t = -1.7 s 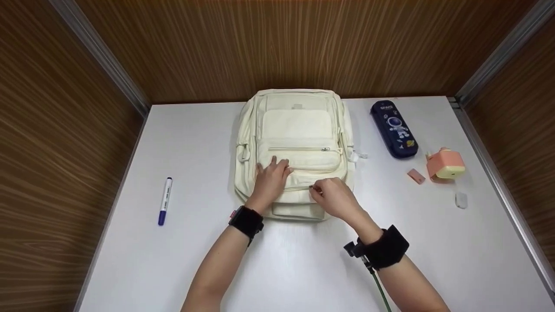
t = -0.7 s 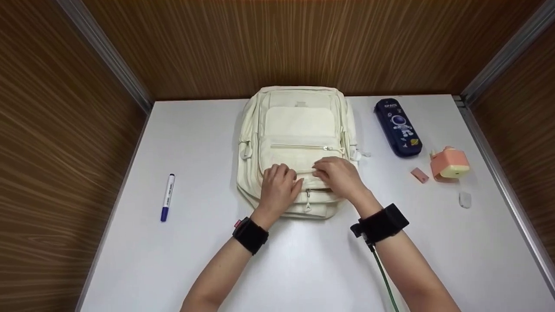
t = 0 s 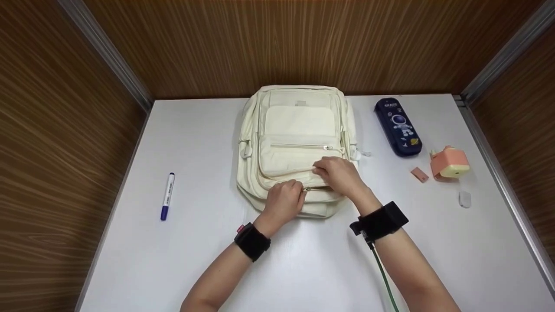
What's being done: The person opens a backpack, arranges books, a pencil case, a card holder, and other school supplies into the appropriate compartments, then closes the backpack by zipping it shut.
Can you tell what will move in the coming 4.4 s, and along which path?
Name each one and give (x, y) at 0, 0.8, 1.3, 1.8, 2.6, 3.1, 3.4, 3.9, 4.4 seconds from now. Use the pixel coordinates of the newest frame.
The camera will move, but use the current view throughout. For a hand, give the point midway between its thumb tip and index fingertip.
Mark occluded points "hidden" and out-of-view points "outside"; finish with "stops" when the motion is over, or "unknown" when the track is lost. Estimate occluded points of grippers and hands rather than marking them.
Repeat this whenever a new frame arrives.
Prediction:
left hand: (307, 190) (277, 193) (267, 190) (269, 188) (263, 182) (257, 174) (255, 168) (253, 155) (254, 144)
right hand: (318, 168) (319, 168) (320, 172) (300, 172) (301, 170) unknown

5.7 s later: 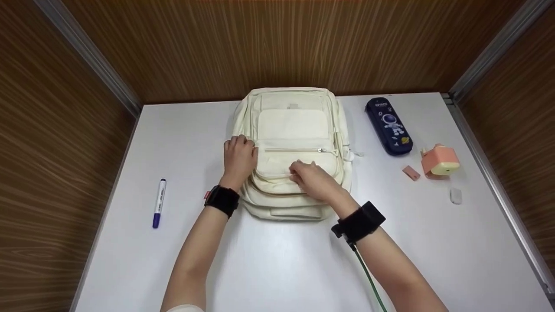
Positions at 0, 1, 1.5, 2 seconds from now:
left hand: (260, 145) (288, 175) stops
right hand: (294, 173) (295, 177) (313, 177) (319, 167)

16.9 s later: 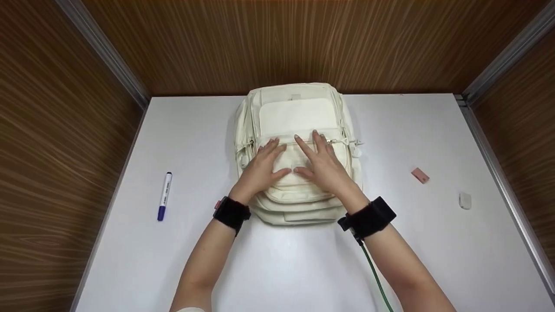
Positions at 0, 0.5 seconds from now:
left hand: (291, 154) (253, 138)

